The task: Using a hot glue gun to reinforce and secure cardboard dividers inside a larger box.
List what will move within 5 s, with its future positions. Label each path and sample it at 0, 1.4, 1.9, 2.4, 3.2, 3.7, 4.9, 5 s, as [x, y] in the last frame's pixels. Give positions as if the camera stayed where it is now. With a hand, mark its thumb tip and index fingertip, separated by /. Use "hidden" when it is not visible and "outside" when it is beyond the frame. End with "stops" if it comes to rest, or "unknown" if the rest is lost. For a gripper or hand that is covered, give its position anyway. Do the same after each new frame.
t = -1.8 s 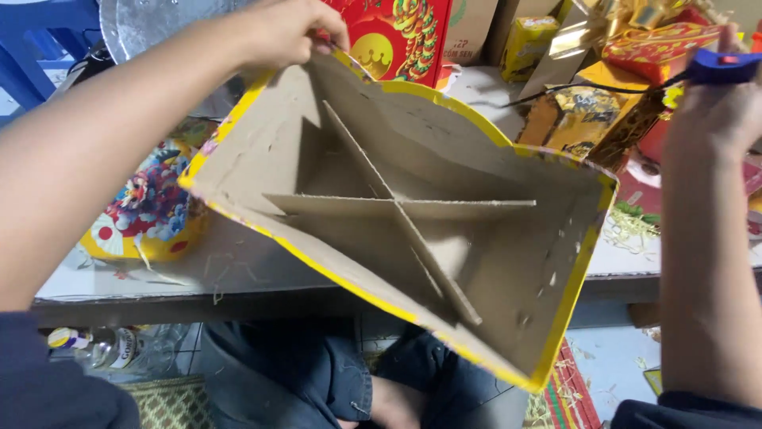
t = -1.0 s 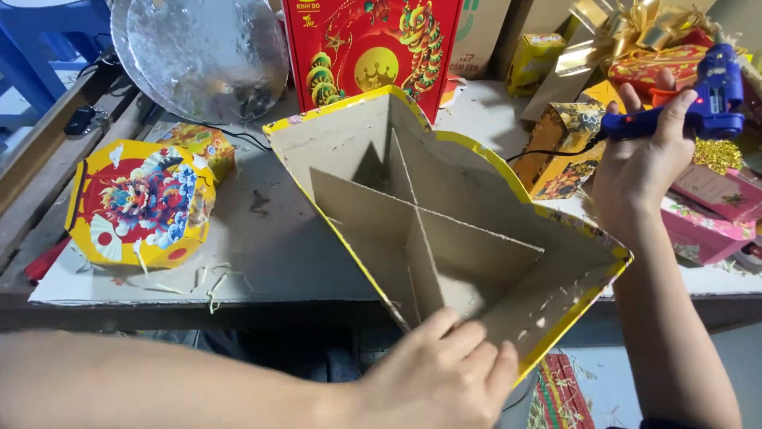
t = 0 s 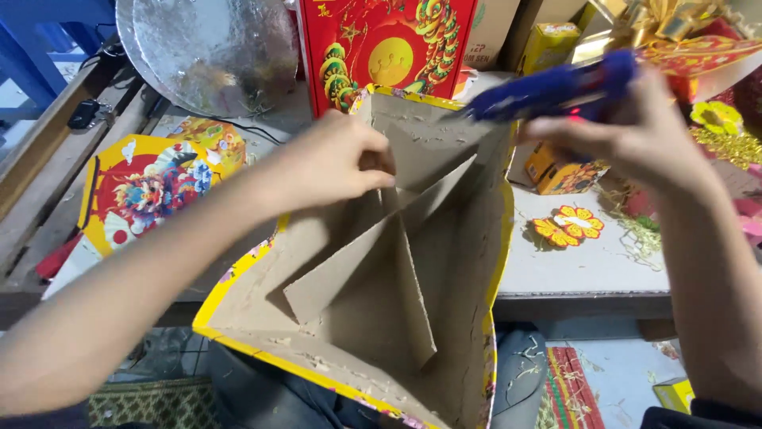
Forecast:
blue hot glue gun: [564, 93] [443, 147] [438, 153] [442, 149] [444, 150] [448, 148] stops
left hand: [382, 184]/[388, 179] [383, 219]/[383, 222] [378, 218]/[379, 223] [379, 219]/[381, 221] [377, 220]/[370, 223] stops
right hand: [542, 127]/[545, 102] [442, 188]/[475, 161] [434, 194]/[479, 171] [441, 187]/[484, 166] [443, 186]/[487, 169] [447, 182]/[488, 165] [449, 181]/[487, 158] [450, 180]/[491, 159]

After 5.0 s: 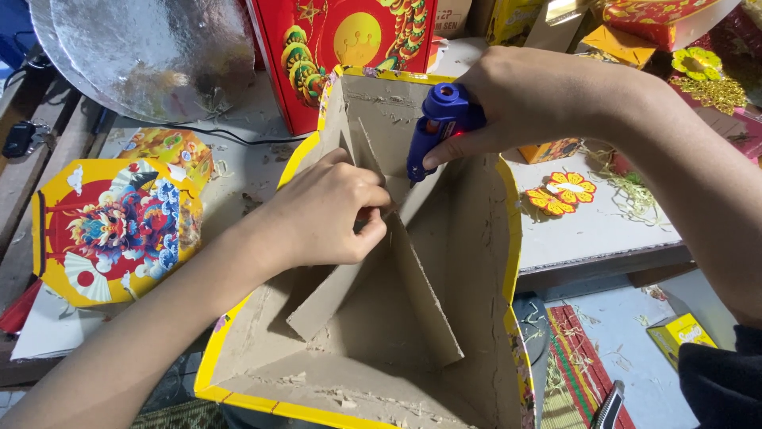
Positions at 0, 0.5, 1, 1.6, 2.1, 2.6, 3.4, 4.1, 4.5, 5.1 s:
blue hot glue gun: [439, 125] [437, 125] [433, 118] [438, 119] [443, 114] stops
left hand: [371, 217]/[363, 222] [370, 216]/[367, 220] [371, 216]/[368, 218] [370, 215]/[370, 216] [370, 215]/[376, 215] stops

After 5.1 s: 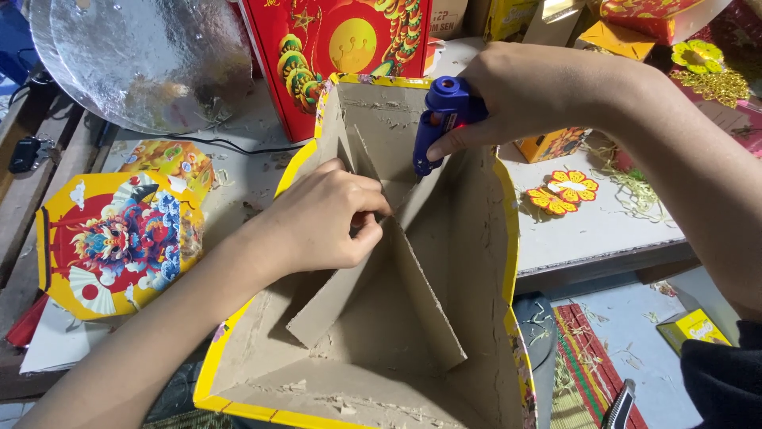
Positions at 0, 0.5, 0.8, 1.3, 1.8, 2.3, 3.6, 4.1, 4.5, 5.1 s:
right hand: [446, 153]/[489, 130] [450, 147]/[485, 122] [450, 150]/[494, 126] [449, 148]/[488, 124] [449, 151]/[489, 126] [449, 148]/[489, 123] [452, 142]/[490, 118] [448, 143]/[488, 119] [449, 143]/[485, 119] [453, 140]/[480, 113]

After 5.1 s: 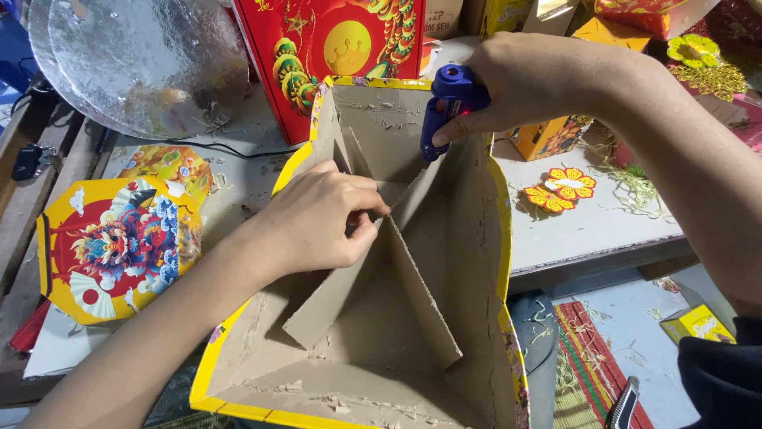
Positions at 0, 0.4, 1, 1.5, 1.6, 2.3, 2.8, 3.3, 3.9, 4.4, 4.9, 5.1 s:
blue hot glue gun: [449, 105] [451, 103] [454, 101] [456, 102] [458, 97] [462, 95] [460, 97] [461, 93] [459, 99] [463, 93] stops
right hand: [451, 138]/[479, 111] [454, 137]/[490, 109] [454, 135]/[497, 109] [457, 137]/[491, 106] [458, 133]/[495, 102] [463, 130]/[498, 100] [460, 132]/[495, 101] [463, 127]/[498, 102] [459, 133]/[491, 106] [464, 126]/[495, 99] [464, 127]/[496, 104] [466, 128]/[507, 106]

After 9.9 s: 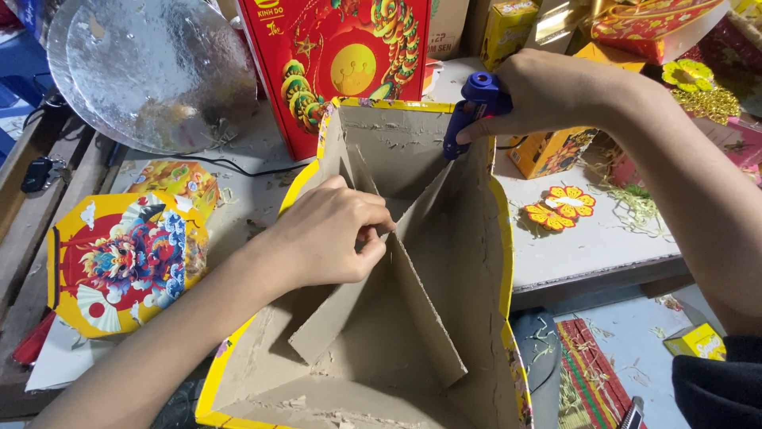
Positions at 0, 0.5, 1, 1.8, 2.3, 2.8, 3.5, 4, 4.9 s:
blue hot glue gun: [474, 108] [479, 102] [479, 103] [476, 109] [478, 105] [475, 108] [485, 95] stops
right hand: [472, 136]/[513, 119] [476, 129]/[514, 116] [477, 130]/[507, 116] [474, 137]/[508, 122] [477, 134]/[510, 117] [472, 136]/[509, 120] [484, 124]/[513, 109] [484, 124]/[512, 107] [486, 120]/[514, 102]

